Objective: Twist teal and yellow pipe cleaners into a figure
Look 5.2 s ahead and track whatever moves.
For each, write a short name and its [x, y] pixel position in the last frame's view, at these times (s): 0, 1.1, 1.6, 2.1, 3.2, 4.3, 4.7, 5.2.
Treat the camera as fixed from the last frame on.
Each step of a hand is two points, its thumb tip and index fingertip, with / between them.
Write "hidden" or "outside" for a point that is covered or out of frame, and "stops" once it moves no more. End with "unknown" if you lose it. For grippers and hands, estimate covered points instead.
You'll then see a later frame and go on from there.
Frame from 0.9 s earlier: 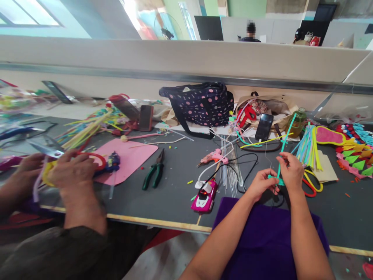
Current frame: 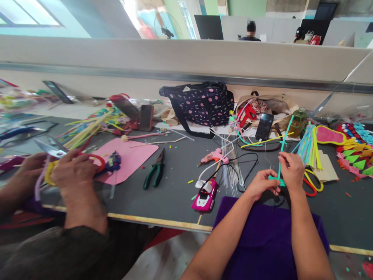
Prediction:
wire frame with teal wrapping: [277, 180] [277, 180] [281, 188] [283, 194] stops
teal pipe cleaner: [283, 144] [280, 148] [292, 153] [296, 162] stops
left hand: [282, 183]/[276, 178] [279, 180]/[274, 177] [280, 189]/[278, 185] [283, 195]/[280, 190] stops
right hand: [281, 157]/[279, 154] [298, 153]/[296, 152] [302, 150]/[296, 149] [306, 151]/[304, 153] [304, 152]/[303, 155] [304, 153]/[303, 148] stops

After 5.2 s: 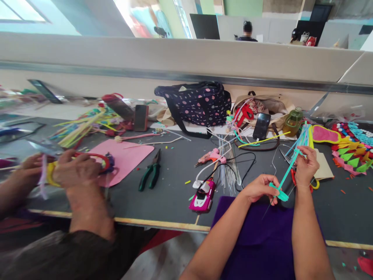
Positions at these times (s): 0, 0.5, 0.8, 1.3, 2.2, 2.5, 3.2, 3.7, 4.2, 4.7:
right hand: [299, 153]/[298, 148] [301, 155]/[298, 149] [300, 155]/[298, 149] [299, 154]/[296, 148] [301, 153]/[299, 150] [301, 154]/[300, 150] [296, 153]/[296, 151] [296, 152]/[295, 150] [293, 152]/[291, 150] [295, 151]/[290, 152]

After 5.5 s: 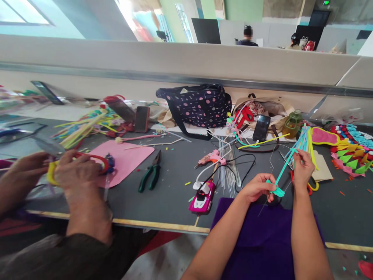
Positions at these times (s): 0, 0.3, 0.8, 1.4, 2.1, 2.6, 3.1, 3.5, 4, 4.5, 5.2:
wire frame with teal wrapping: [277, 191] [278, 190] [277, 188] [269, 173] [267, 169] [268, 169] [268, 170] [266, 169] [267, 170] [267, 169] [270, 171]
teal pipe cleaner: [288, 159] [290, 163] [295, 166] [309, 150] [290, 158] [285, 161] [281, 159] [274, 157] stops
yellow pipe cleaner: hidden hidden hidden hidden hidden hidden hidden [312, 149] [316, 148] [302, 142] [277, 200]
left hand: [277, 190]/[274, 186] [278, 189]/[274, 185] [276, 187]/[274, 184] [269, 170]/[266, 171] [262, 163]/[265, 167] [268, 168]/[267, 165] [267, 169]/[265, 166] [266, 167]/[264, 164] [266, 167]/[264, 164] [266, 167]/[265, 164] [269, 168]/[269, 166]
right hand: [296, 153]/[296, 150] [302, 154]/[300, 151] [311, 153]/[313, 147] [331, 160]/[338, 152] [312, 154]/[313, 151] [303, 154]/[303, 152] [303, 156]/[306, 151] [312, 164]/[315, 163] [321, 162]/[320, 162] [331, 164]/[334, 167] [293, 152]/[293, 155]

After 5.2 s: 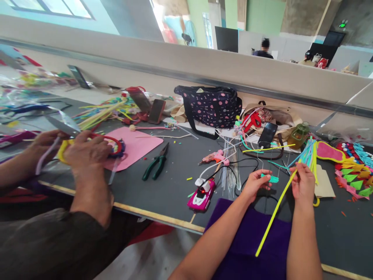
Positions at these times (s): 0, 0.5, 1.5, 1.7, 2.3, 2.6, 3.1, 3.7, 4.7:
wire frame with teal wrapping: [272, 179] [278, 188] [279, 193] [279, 193] [279, 194] [280, 195] [279, 191] [258, 166] [256, 166]
yellow pipe cleaner: [276, 210] [270, 196] [274, 197] [274, 197] [274, 198] [275, 198] [275, 195] [258, 170] [256, 170]
left hand: [271, 176]/[271, 173] [279, 187]/[278, 183] [282, 194]/[279, 190] [282, 194]/[279, 189] [282, 195]/[279, 190] [283, 196]/[280, 191] [280, 194]/[279, 188] [261, 167]/[258, 163] [259, 167]/[257, 164]
right hand: [298, 163]/[297, 165] [287, 161]/[289, 162] [290, 160]/[292, 159] [290, 161]/[294, 158] [290, 161]/[296, 157] [290, 161]/[295, 158] [293, 161]/[296, 158] [268, 178]/[269, 183] [259, 182]/[260, 187]

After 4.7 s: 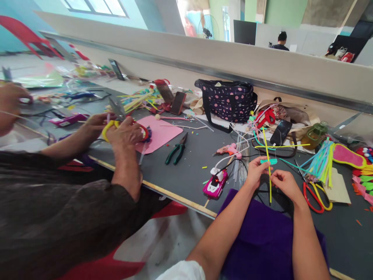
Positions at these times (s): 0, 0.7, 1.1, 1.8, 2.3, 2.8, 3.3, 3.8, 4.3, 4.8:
wire frame with teal wrapping: [269, 162] [284, 178] [290, 192] [289, 206] [277, 209] [272, 212] [271, 212] [270, 212] [271, 213] [272, 215]
yellow pipe cleaner: [269, 166] [281, 181] [285, 194] [285, 206] [275, 215] [269, 221] [268, 219] [268, 218] [269, 218] [269, 215]
left hand: [272, 163]/[269, 160] [285, 179]/[282, 175] [291, 195]/[287, 189] [291, 207]/[288, 200] [288, 179]/[289, 173] [275, 164]/[285, 169] [277, 167]/[284, 169] [280, 168]/[279, 167] [289, 176]/[281, 177] [286, 175]/[282, 177]
right hand: [270, 177]/[271, 182] [315, 163]/[315, 162] [316, 162]/[317, 158] [309, 167]/[307, 167] [295, 169]/[293, 170] [289, 170]/[287, 171] [287, 168]/[286, 172] [286, 168]/[286, 171] [286, 168]/[286, 171] [295, 165]/[288, 171]

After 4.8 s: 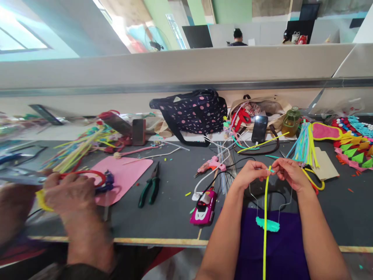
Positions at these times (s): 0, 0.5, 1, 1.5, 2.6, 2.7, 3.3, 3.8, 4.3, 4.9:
wire frame with teal wrapping: [268, 221] [270, 222] [271, 221] [272, 221] [275, 213] stops
yellow pipe cleaner: [265, 222] [267, 224] [269, 223] [268, 222] [271, 208] [270, 208] [271, 207] [270, 206] [271, 206] [271, 212]
right hand: [278, 160]/[274, 167] [270, 166]/[271, 170] [271, 165]/[273, 168] [271, 162]/[272, 165] [270, 162]/[268, 160] stops

